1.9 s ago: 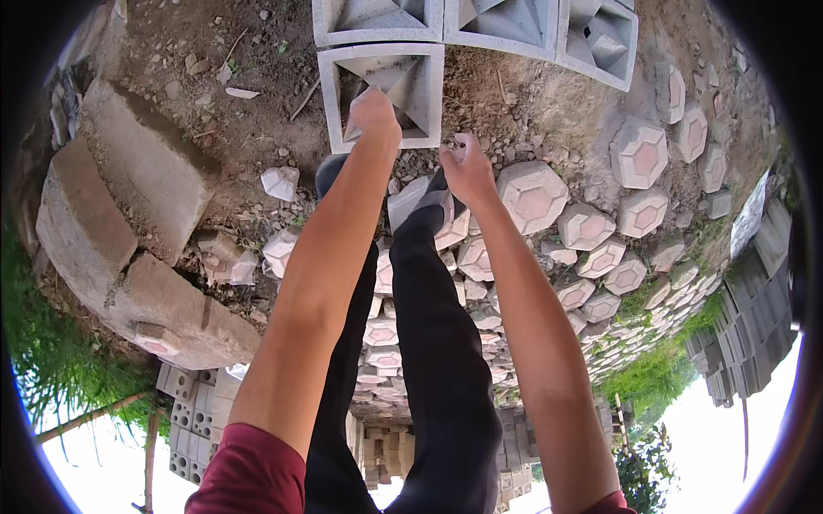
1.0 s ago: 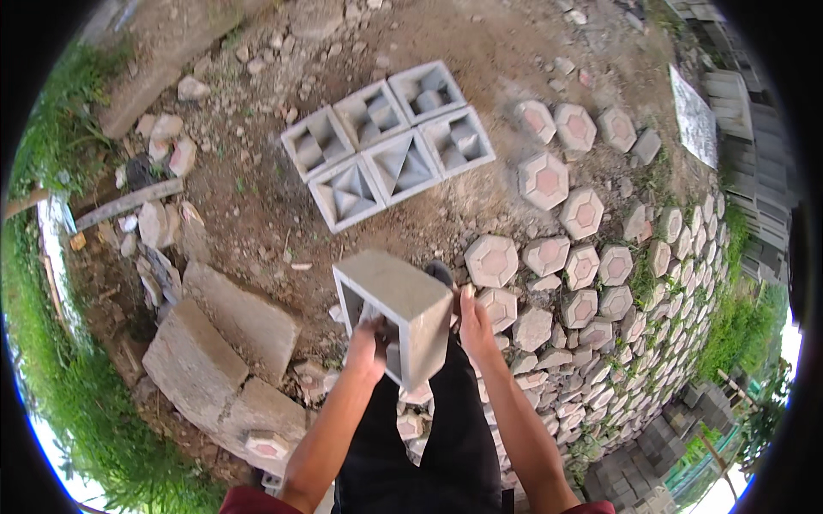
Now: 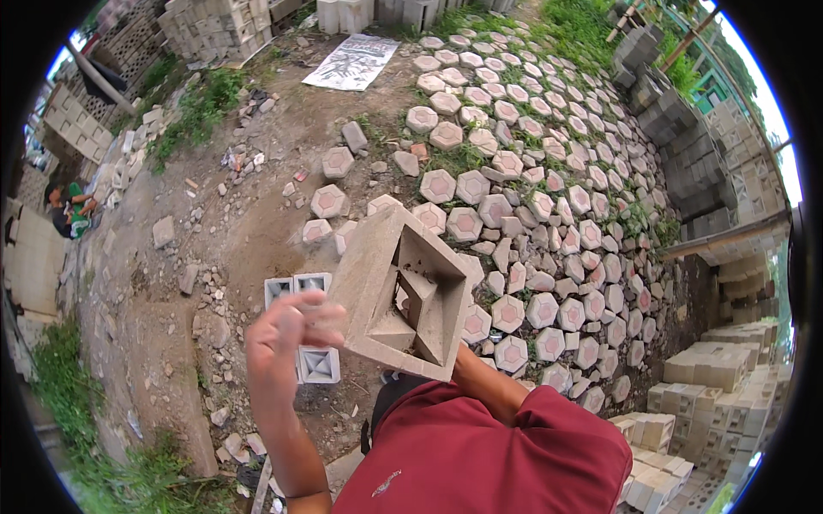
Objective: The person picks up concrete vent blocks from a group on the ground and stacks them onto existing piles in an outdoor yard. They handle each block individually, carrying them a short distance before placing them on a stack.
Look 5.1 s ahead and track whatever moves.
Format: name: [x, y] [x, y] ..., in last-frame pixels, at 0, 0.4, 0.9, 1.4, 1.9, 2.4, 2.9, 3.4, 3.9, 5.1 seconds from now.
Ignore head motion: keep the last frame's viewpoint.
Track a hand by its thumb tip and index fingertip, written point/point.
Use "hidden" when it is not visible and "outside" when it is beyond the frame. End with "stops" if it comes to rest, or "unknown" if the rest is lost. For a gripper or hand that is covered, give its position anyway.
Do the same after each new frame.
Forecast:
square concrete vent block with triangular pinwheel pattern: [403, 293] [500, 281] [499, 199] [477, 100] [521, 52] [533, 23] outside [564, 5] [601, 16] [650, 54]
left hand: [303, 313]/[322, 294] [458, 241]/[475, 255] [471, 171]/[483, 181] [445, 84]/[453, 92] [498, 30]/[507, 39] [516, 7]/[522, 14] outside outside [598, 12]/[602, 19] [647, 44]/[648, 49]
right hand: [418, 282]/[375, 295] [546, 281]/[511, 277] [571, 194]/[547, 197] [528, 100]/[509, 105] [560, 60]/[546, 66] [565, 32]/[553, 35] [567, 3]/[557, 7] [588, 19]/[580, 20] outside [660, 65]/[657, 65]

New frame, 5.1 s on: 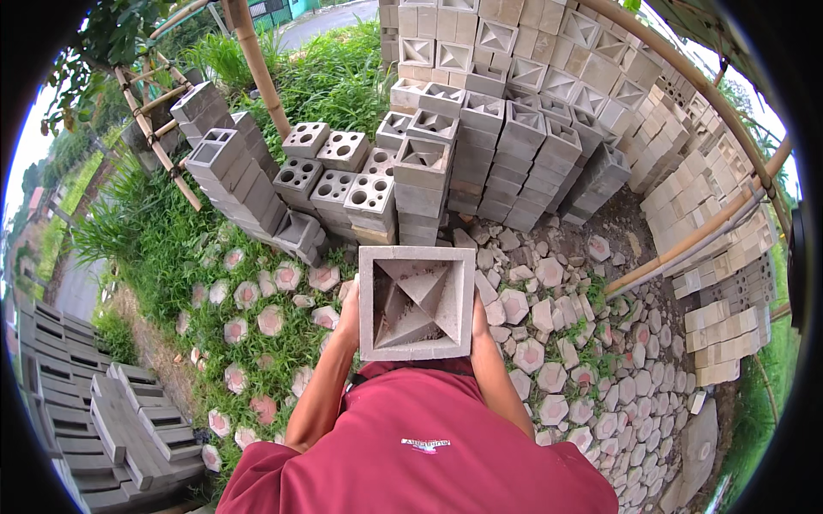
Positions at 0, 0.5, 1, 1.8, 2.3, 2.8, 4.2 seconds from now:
square concrete vent block with triangular pinwheel pattern: [417, 303] [422, 222] [428, 195] [436, 119] [437, 127] stops
left hand: [360, 283]/[382, 287] [376, 206]/[393, 212] [390, 188]/[399, 194] [410, 107]/[414, 118] [412, 119]/[418, 131] stops
right hand: [471, 286]/[450, 281] [471, 218]/[453, 218] [473, 204]/[457, 207] [468, 120]/[456, 129] [467, 125]/[458, 137] [469, 136]/[460, 136] [473, 129]/[465, 140]

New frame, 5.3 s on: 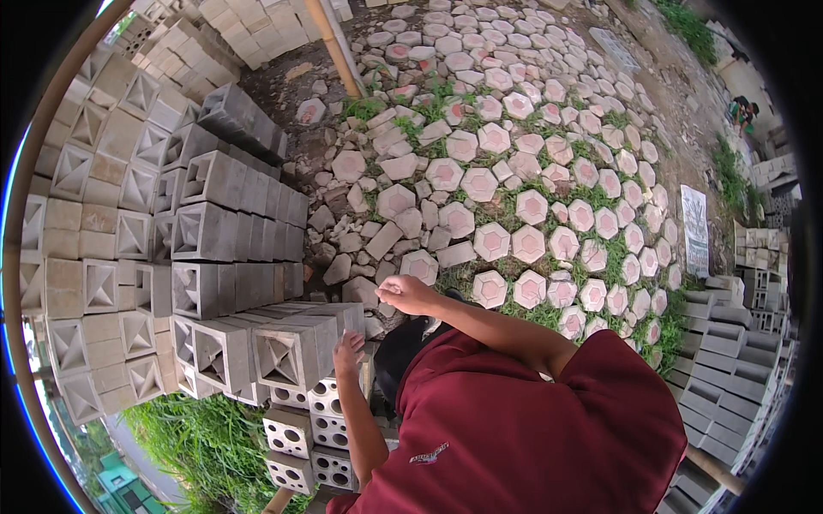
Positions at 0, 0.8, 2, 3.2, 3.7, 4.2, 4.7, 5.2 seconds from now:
left hand: [344, 332]/[356, 332] [494, 193]/[498, 200] [603, 40]/[601, 47] [621, 10]/[621, 14] [626, 3]/[627, 7] outside/[625, 2] [630, 2]/[630, 6] [625, 31]/[625, 34]
right hand: [379, 292]/[382, 295] [543, 213]/[537, 219] [632, 58]/[629, 62] [639, 26]/[635, 26] [644, 15]/[642, 16] [639, 12]/[636, 13] [645, 18]/[643, 19] [637, 48]/[638, 51]

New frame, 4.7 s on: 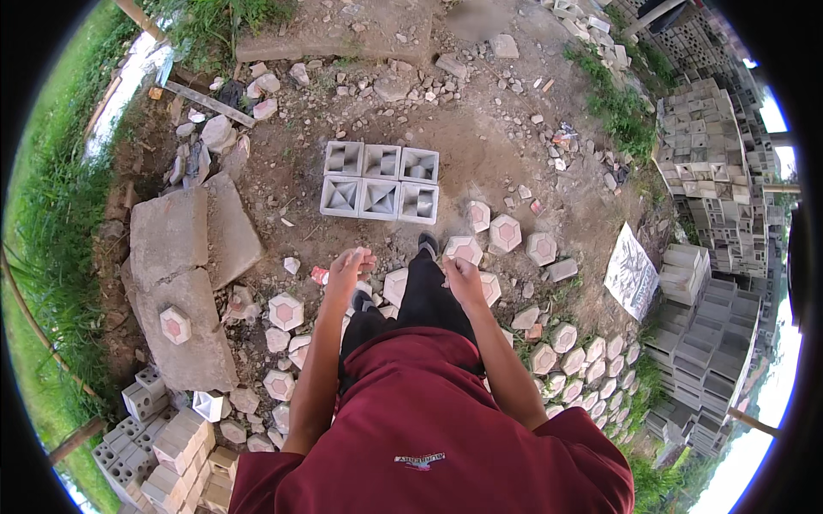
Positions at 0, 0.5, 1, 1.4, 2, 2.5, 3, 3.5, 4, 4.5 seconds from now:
square concrete vent block with curved inner pattern: [418, 203] [418, 203] [418, 203] [417, 204] [438, 206] [477, 162] [527, 279] [552, 381] [567, 433] [615, 452]
left hand: [360, 250]/[369, 253] [389, 231]/[396, 236] [410, 219]/[407, 223] [414, 222]/[410, 224] [409, 217]/[423, 217] [421, 165]/[436, 169] [516, 221]/[517, 239] [563, 332]/[552, 343] [589, 401]/[578, 408] [626, 425]/[615, 430]
right hand: [445, 257]/[446, 274] [440, 232]/[445, 230] [424, 211]/[414, 206] [424, 213]/[417, 209] [433, 214]/[433, 205] [495, 157]/[499, 149] [556, 304]/[539, 292] [547, 418]/[543, 395] [542, 462]/[548, 445] [591, 477]/[595, 464]

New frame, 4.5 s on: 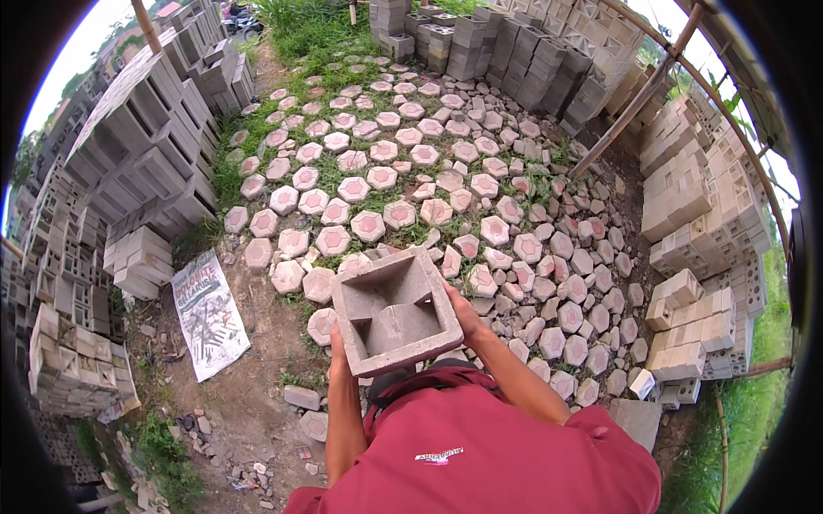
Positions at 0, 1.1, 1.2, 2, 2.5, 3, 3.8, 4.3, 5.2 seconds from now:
square concrete vent block with curved inner pattern: [396, 311] [426, 90] [427, 89] [429, 44] [440, 28] [464, 26] [450, 9] [457, 13] [471, 17]
left hand: [344, 312]/[362, 307] [383, 94]/[398, 100] [385, 90]/[399, 96] [404, 42]/[413, 50] [415, 26]/[423, 34] [448, 24]/[454, 30] [437, 7]/[443, 11] [445, 14]/[449, 18] [464, 13]/[467, 19]
right hand: [448, 283]/[426, 291] [467, 90]/[452, 94] [467, 89]/[452, 93] [461, 48]/[449, 54] [466, 34]/[455, 38] [489, 32]/[481, 34] [469, 14]/[463, 16] [475, 20]/[468, 23] [486, 24]/[481, 29]

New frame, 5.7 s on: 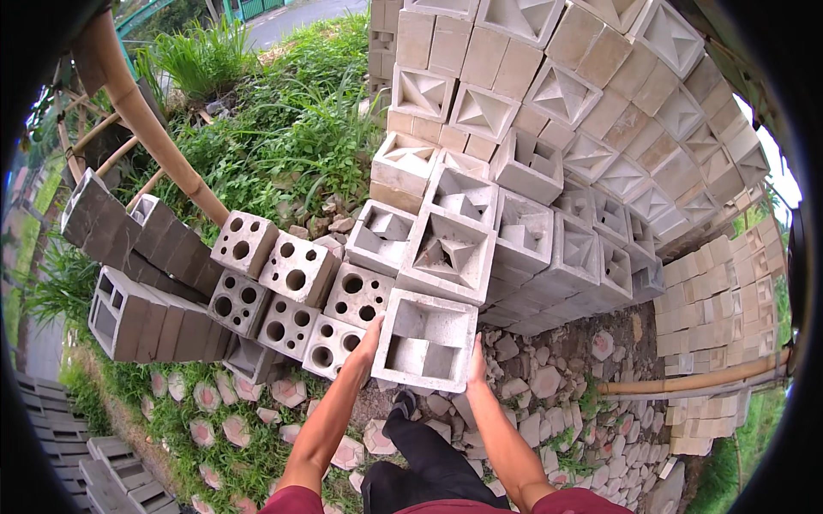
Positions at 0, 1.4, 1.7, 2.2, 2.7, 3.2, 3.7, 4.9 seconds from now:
square concrete vent block with curved inner pattern: [426, 341] [453, 408] [453, 408] hidden hidden hidden hidden hidden
left hand: [381, 317]/[399, 319] outside outside outside outside outside unknown
right hand: [478, 338]/[457, 332] outside outside outside outside outside unknown

